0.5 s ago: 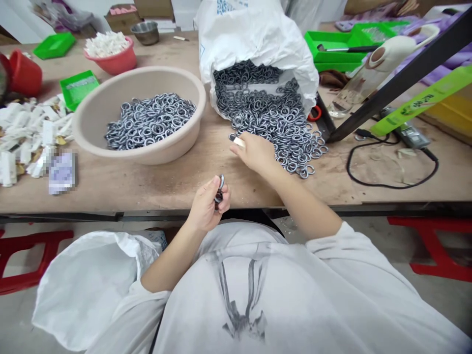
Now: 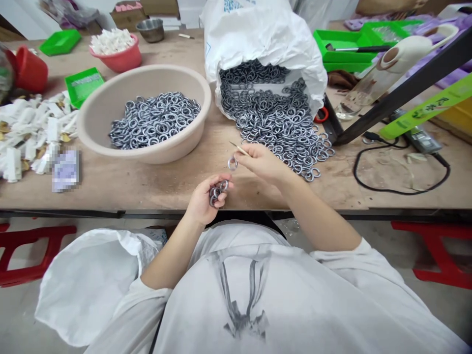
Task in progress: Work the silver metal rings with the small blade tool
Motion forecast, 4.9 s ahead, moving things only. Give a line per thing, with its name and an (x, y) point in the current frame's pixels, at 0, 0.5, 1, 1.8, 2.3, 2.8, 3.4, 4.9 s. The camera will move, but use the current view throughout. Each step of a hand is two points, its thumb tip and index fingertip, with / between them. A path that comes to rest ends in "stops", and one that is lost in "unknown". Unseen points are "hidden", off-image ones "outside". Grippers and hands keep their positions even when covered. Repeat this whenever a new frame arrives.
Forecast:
small blade tool with pale handle: (240, 149) (238, 186) (246, 151) (240, 180) (234, 188) (252, 142) (248, 165) (240, 192)
handful of silver metal rings: (217, 192) (223, 193) (225, 199) (228, 194) (226, 192) hidden hidden hidden
handful of silver metal rings: hidden hidden hidden hidden hidden hidden (230, 171) (228, 186)
left hand: (224, 176)/(229, 178) (228, 173)/(225, 192) (232, 181)/(228, 200) (231, 173)/(233, 185) (234, 182)/(228, 190) unknown
right hand: (230, 153)/(229, 163) (236, 187)/(245, 195) (243, 153)/(249, 162) (229, 185)/(232, 184) (229, 190)/(244, 198) (250, 148)/(255, 143) (238, 164)/(236, 171) (231, 196)/(251, 202)

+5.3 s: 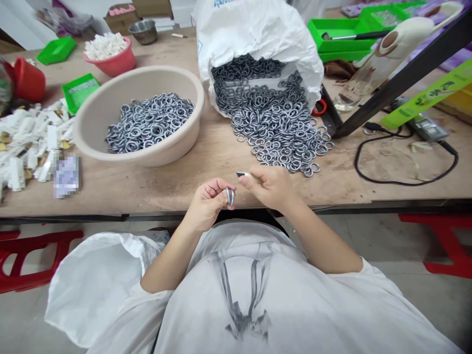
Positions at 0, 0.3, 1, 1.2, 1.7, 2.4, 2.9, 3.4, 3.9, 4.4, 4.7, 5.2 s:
small blade tool with pale handle: (244, 175) (237, 196) (263, 166) (261, 167) (251, 182) (250, 177) (242, 191) (243, 194) (243, 186) (238, 136) (237, 167) (235, 187)
handful of silver metal rings: (230, 196) (229, 190) (211, 184) (218, 188) (230, 185) (235, 194) (233, 191) (236, 188) (225, 190) (215, 192) (221, 190) (228, 186)
left hand: (234, 192)/(231, 190) (234, 189)/(223, 187) (211, 181)/(212, 178) (221, 178)/(226, 184) (239, 180)/(234, 189) (241, 186)/(239, 191) (241, 188)/(232, 193) (239, 186)/(232, 194) (234, 187)/(230, 196) (221, 183)/(222, 178) (219, 167)/(227, 178) (233, 176)/(226, 192)
right hand: (235, 185)/(253, 195) (226, 204)/(247, 206) (259, 169)/(262, 172) (246, 168)/(248, 178) (237, 183)/(237, 180) (238, 178)/(240, 192) (236, 194)/(249, 203) (235, 197)/(254, 205) (225, 194)/(231, 187) (241, 138)/(242, 139) (222, 168)/(228, 173) (232, 190)/(244, 198)

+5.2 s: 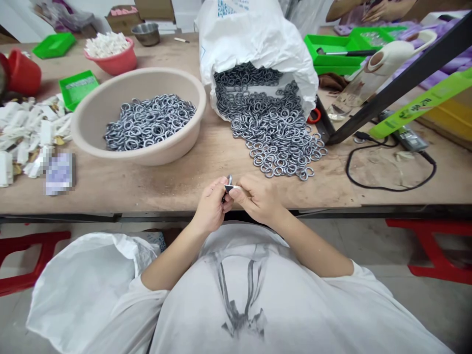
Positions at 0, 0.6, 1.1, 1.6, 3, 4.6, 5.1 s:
small blade tool with pale handle: (235, 188) (246, 155) (249, 141) (242, 178) (237, 154) (231, 188) (258, 155)
handful of silver metal rings: (227, 187) (229, 196) (214, 193) (226, 183) (226, 201) (222, 195) (223, 201)
left hand: (232, 177)/(225, 193) (236, 187)/(229, 202) (219, 178)/(219, 183) (228, 172)/(228, 184) (232, 191)/(232, 204) (231, 183)/(223, 197) (231, 188)/(232, 201)
right hand: (232, 190)/(242, 199) (243, 154)/(250, 165) (252, 143)/(254, 140) (230, 184)/(232, 184) (233, 157)/(237, 160) (227, 193)/(234, 202) (252, 160)/(259, 157)

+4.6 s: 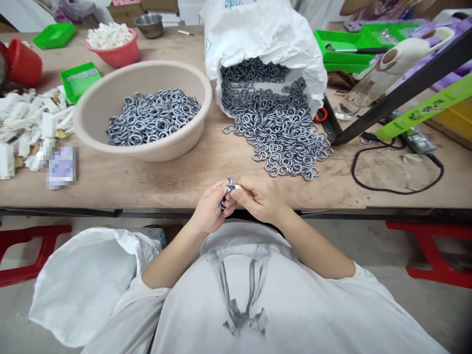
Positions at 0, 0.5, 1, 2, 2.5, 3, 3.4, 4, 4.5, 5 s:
small blade tool with pale handle: (235, 187) (262, 154) (253, 163) (235, 189) (245, 162) (246, 168) (246, 178) (239, 188) (232, 138) (236, 147)
handful of silver metal rings: (226, 194) (227, 199) (228, 182) (228, 193) (220, 197) (213, 194) (227, 195) (226, 196) (220, 195) (217, 187)
left hand: (236, 182)/(227, 196) (235, 186)/(236, 200) (236, 173)/(231, 180) (233, 175)/(228, 188) (228, 180)/(223, 195) (221, 173)/(222, 181) (237, 180)/(233, 192) (235, 179)/(229, 191) (229, 182)/(231, 178) (224, 170)/(221, 176)
right hand: (231, 191)/(237, 201) (256, 158)/(263, 156) (242, 166)/(243, 171) (232, 193)/(243, 201) (236, 165)/(244, 175) (232, 169)/(231, 180) (232, 183)/(229, 181) (230, 192)/(245, 200) (227, 145)/(232, 135) (223, 150)/(227, 159)

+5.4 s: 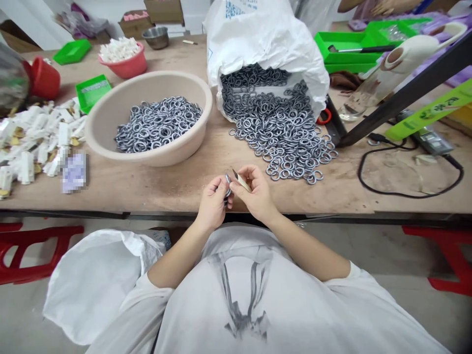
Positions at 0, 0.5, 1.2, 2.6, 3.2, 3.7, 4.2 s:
small blade tool with pale handle: (242, 181) (237, 191) (237, 143) (244, 179) (249, 170) (266, 155) (248, 174)
handful of silver metal rings: (227, 190) (229, 194) (153, 95) hidden hidden hidden hidden
handful of silver metal rings: hidden hidden hidden (232, 187) (239, 202) (228, 188) (235, 182)
left hand: (230, 177)/(231, 187) (235, 182)/(232, 194) (162, 99)/(153, 92) (233, 175)/(232, 196) (239, 187)/(234, 210) (231, 180)/(234, 182) (238, 177)/(236, 189)
right hand: (229, 183)/(233, 176) (234, 193)/(242, 200) (230, 149)/(237, 147) (238, 185)/(237, 188) (247, 172)/(255, 187) (263, 157)/(270, 154) (237, 177)/(240, 183)

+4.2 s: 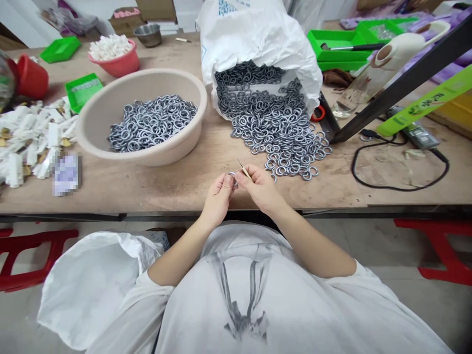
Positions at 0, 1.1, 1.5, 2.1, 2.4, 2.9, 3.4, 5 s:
small blade tool with pale handle: (245, 171) (255, 167) (268, 174) (249, 180) (238, 193) (262, 164) (262, 168) (271, 163)
handful of silver metal rings: (232, 180) (229, 195) (225, 191) (233, 193) (229, 195) (224, 197) (226, 197) (168, 117)
left hand: (235, 174)/(234, 187) (233, 190)/(228, 208) (233, 183)/(235, 183) (231, 177)/(232, 202) (229, 176)/(227, 200) (228, 181)/(222, 208) (232, 176)/(234, 185) (167, 110)/(174, 121)
right hand: (234, 174)/(237, 180) (253, 168)/(260, 179) (261, 176)/(262, 181) (236, 183)/(241, 190) (235, 196)/(241, 204) (257, 164)/(261, 179) (248, 171)/(250, 177) (265, 166)/(270, 163)

